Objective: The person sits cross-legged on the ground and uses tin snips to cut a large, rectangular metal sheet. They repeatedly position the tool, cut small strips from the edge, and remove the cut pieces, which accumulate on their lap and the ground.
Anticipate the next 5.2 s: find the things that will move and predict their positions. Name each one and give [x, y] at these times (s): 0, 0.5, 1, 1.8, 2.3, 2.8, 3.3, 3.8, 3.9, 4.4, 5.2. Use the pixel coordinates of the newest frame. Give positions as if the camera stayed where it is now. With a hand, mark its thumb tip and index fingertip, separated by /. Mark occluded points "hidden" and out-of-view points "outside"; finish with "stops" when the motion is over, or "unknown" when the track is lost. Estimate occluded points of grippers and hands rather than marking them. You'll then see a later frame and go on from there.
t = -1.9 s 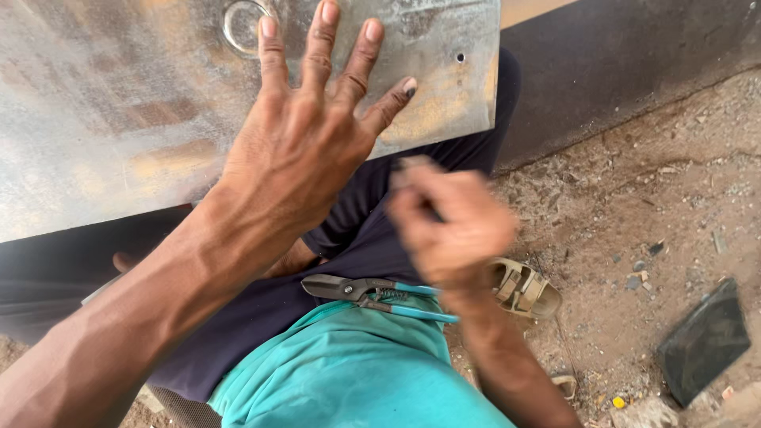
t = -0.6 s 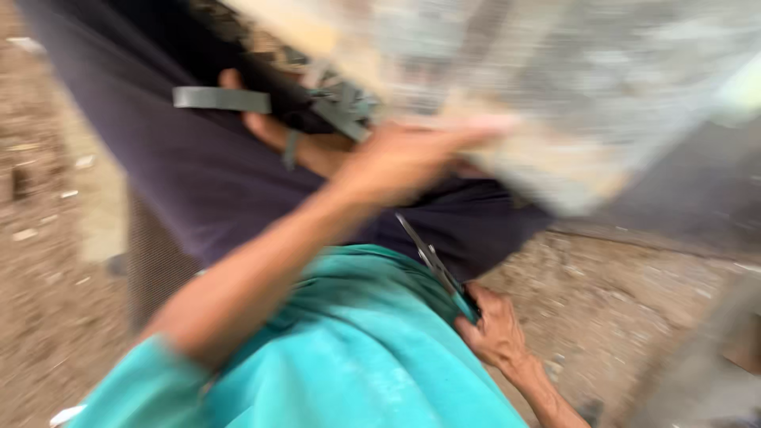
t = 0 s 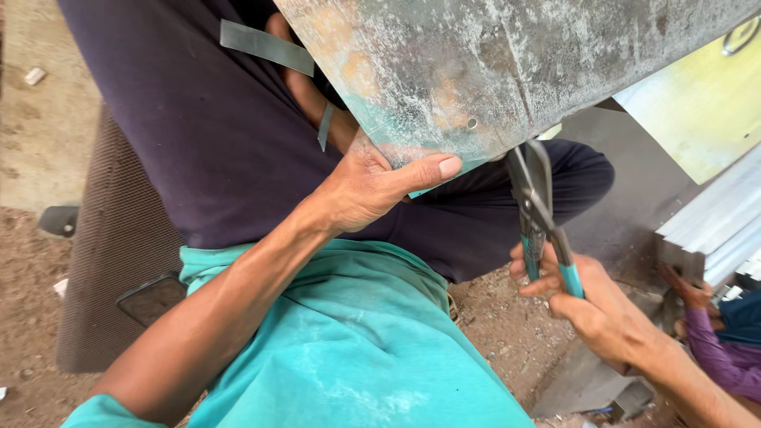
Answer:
tin snips with teal handles: [539, 220] [556, 213] [480, 243] [487, 233] [502, 222] [515, 221] [467, 264] [466, 238] [480, 247] [522, 211] [511, 184]
large galvanized metal sheet: [487, 59] [481, 78] [588, 65] [624, 110] [627, 106] [635, 81] outside outside outside outside outside
narrow shiny metal strip: hidden hidden hidden hidden hidden hidden hidden [547, 227] [517, 231] hidden hidden
left hand: [451, 162]/[454, 138] [431, 148]/[428, 111] [540, 156]/[536, 154] [537, 182]/[532, 169] [530, 191]/[528, 182] [520, 196]/[513, 196] [574, 187]/[601, 181] [496, 211]/[578, 213] [500, 265]/[527, 201] [606, 116]/[593, 125] [632, 134]/[613, 143]
right hand: [557, 303]/[519, 251] [573, 273]/[562, 261] [455, 312]/[441, 256] [461, 272]/[454, 254] [461, 254]/[454, 237] [475, 256]/[478, 243] [446, 301]/[442, 297] [447, 289]/[442, 282] [455, 293]/[452, 284] [479, 259]/[477, 207] [468, 212]/[473, 206]

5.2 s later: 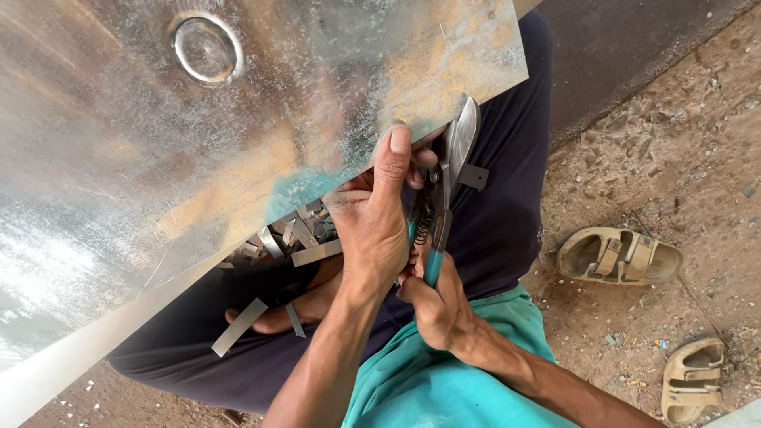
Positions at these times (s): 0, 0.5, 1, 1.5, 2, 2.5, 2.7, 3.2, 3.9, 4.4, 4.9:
tin snips with teal handles: [442, 190] [452, 187] [509, 235] [384, 237] [377, 241] [453, 229] [462, 216] [438, 208] [488, 221] [439, 220] [405, 194]
large galvanized metal sheet: [202, 125] [209, 167] [39, 399] [58, 395] [62, 374] [114, 300] [102, 304] [174, 226] [181, 194] [231, 187] [170, 215]
small rectangular metal offcut: hidden hidden hidden [232, 294] [254, 288] [272, 260] hidden hidden hidden hidden hidden
left hand: [399, 138]/[418, 132] [414, 132]/[426, 133] [242, 306]/[222, 270] [248, 308]/[195, 265] [271, 304]/[237, 261] [274, 281]/[267, 253] [225, 277]/[242, 264] [362, 170]/[372, 152] [201, 226]/[228, 230] [269, 187]/[294, 181] [254, 193]/[287, 185]
right hand: [408, 286]/[408, 275] [408, 280]/[413, 292] [560, 298]/[530, 272] [447, 296]/[406, 252] [431, 287]/[420, 274] [508, 275]/[501, 277] [501, 281]/[481, 276] [449, 283]/[424, 261] [510, 292]/[495, 290] [491, 284]/[462, 261] [454, 257]/[432, 240]

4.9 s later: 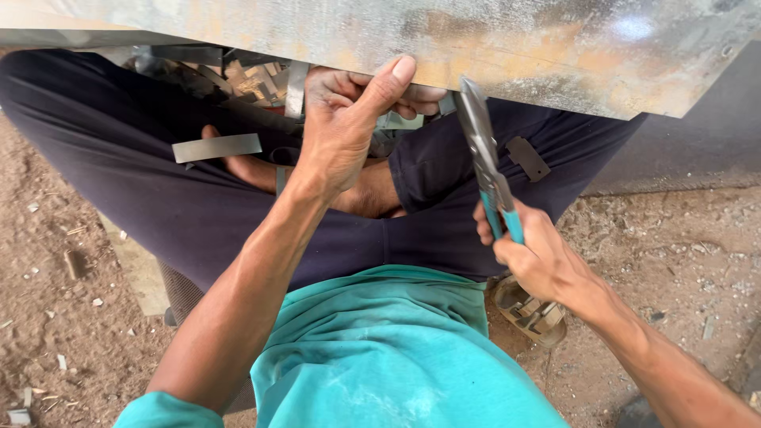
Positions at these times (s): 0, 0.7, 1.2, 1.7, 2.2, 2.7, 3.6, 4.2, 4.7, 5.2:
tin snips with teal handles: [487, 166] [485, 183] [503, 162] [475, 223] [547, 208] [679, 133] [169, 152] [254, 125] [300, 148] [368, 107]
large galvanized metal sheet: [440, 36] outside [322, 17] [357, 14] outside outside [13, 43] [105, 39] outside outside
left hand: [403, 73]/[424, 87] [479, 67]/[485, 82] [522, 94]/[522, 93] [501, 119]/[487, 116] [94, 77]/[140, 71] [189, 153]/[233, 123] [36, 98]/[120, 95] [106, 82]/[156, 69] [272, 88]/[280, 67] [242, 50]/[256, 50]
right hand: [505, 248]/[483, 222] [430, 258]/[422, 236] [425, 224]/[428, 235] [458, 288]/[446, 282] [537, 250]/[521, 225] [586, 198]/[586, 177] [362, 190]/[344, 169] [393, 162]/[395, 158] [290, 245]/[282, 237] [442, 183]/[455, 171]

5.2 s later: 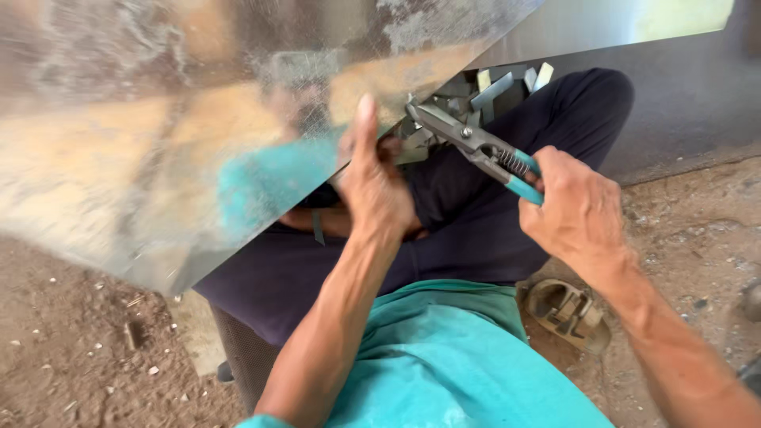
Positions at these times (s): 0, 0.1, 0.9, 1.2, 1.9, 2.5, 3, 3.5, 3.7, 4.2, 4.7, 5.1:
tin snips with teal handles: [482, 149] [477, 192] [454, 273] [454, 273] [454, 273] [454, 273] [454, 273] [454, 273] [454, 273] [464, 271] [525, 222] [510, 214]
large galvanized metal sheet: [202, 113] [200, 104] [224, 42] [275, 84] [165, 86] [189, 108] [207, 90] [212, 103] [204, 111] [274, 107] [363, 73] [390, 85]
small dark notched metal gauge: [542, 185] [542, 185] [542, 185] [542, 185] [497, 167] hidden hidden [443, 82] [456, 116] [481, 181] stops
left hand: [370, 116]/[374, 116] [383, 107]/[383, 113] [105, 212]/[119, 212] [158, 227]/[163, 221] [285, 197]/[264, 182] [351, 191]/[362, 193] [357, 187]/[359, 178] [353, 193]/[357, 183] [349, 185]/[358, 188] [306, 188]/[320, 177] [476, 126]/[478, 127] [489, 130]/[495, 135]
right hand: [524, 210]/[534, 199] [517, 238]/[530, 222] [408, 99]/[403, 104] [450, 178]/[462, 198] [476, 157]/[494, 134] [449, 136]/[443, 128] [457, 189]/[441, 177] [451, 67]/[454, 59] [444, 135]/[440, 128] [499, 320]/[508, 279] [520, 303]/[486, 266] [504, 295]/[474, 259]

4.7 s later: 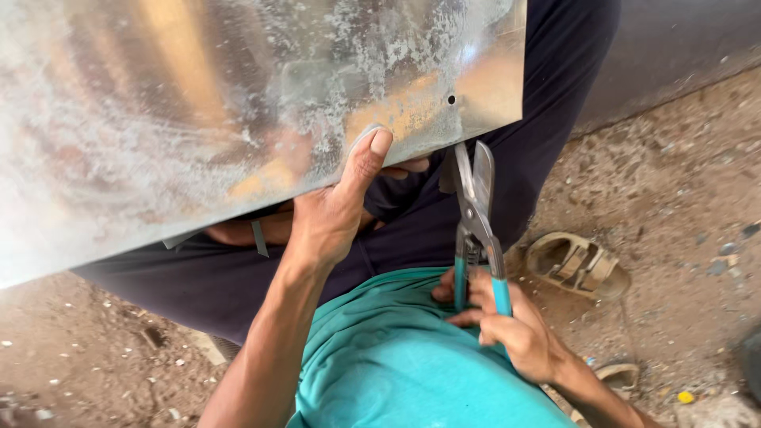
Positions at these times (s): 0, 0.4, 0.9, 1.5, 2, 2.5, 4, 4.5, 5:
tin snips with teal handles: [477, 226] [461, 217] [455, 213] [448, 207] [444, 214] [391, 266] [217, 269] [184, 266] [312, 246]
large galvanized metal sheet: [232, 107] [263, 120] [264, 129] [257, 127] [260, 136] [68, 221] [54, 216] [13, 201] outside
wide rectangular metal offcut: hidden hidden hidden hidden hidden hidden [124, 302] [142, 292] hidden
left hand: [384, 142]/[398, 132] [395, 149]/[417, 141] [383, 144]/[409, 135] [403, 146]/[399, 127] [405, 155]/[403, 140] [80, 302]/[89, 290] [107, 304]/[143, 306] [136, 297]/[164, 304] [80, 302]/[50, 305]
right hand: [482, 317]/[447, 275] [466, 309]/[434, 267] [457, 301]/[431, 266] [455, 306]/[421, 269] [442, 300]/[433, 298] [439, 296]/[424, 286] [286, 284]/[284, 279] [270, 276]/[265, 272] [368, 259]/[365, 254]

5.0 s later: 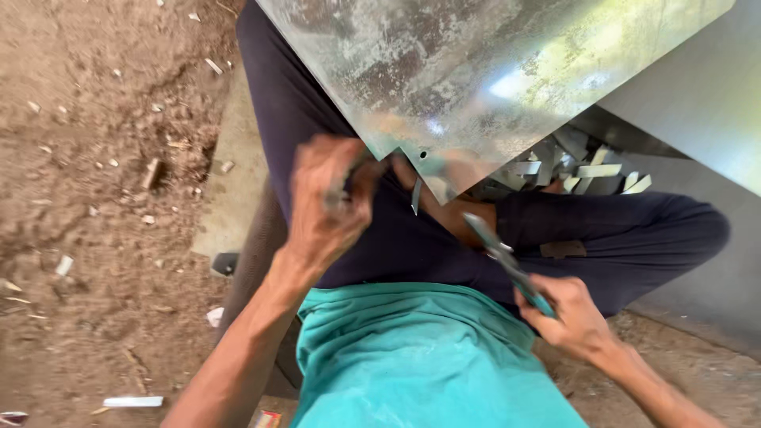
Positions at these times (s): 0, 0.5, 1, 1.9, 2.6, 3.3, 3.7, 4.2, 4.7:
tin snips with teal handles: [509, 264] [457, 220] [428, 193] [560, 244] [558, 238] [553, 243] [502, 210] [468, 167] [483, 155]
large galvanized metal sheet: [470, 71] [370, 80] [332, 93] [472, 57] [608, 86] [532, 55] [400, 67] [382, 76] [397, 70]
left hand: [390, 169]/[377, 154] [287, 176]/[301, 176] [249, 181]/[263, 154] [553, 154]/[545, 155] [619, 173]/[612, 167] [568, 178]/[555, 153] [380, 156]/[337, 130] [350, 148]/[349, 134] [351, 133]/[355, 121]
right hand: [526, 304]/[522, 298] [491, 275]/[456, 250] [460, 249]/[434, 234] [542, 314]/[508, 276] [539, 297]/[523, 264] [531, 280]/[527, 274] [526, 263]/[511, 255] [503, 219]/[475, 199] [519, 201]/[509, 201]

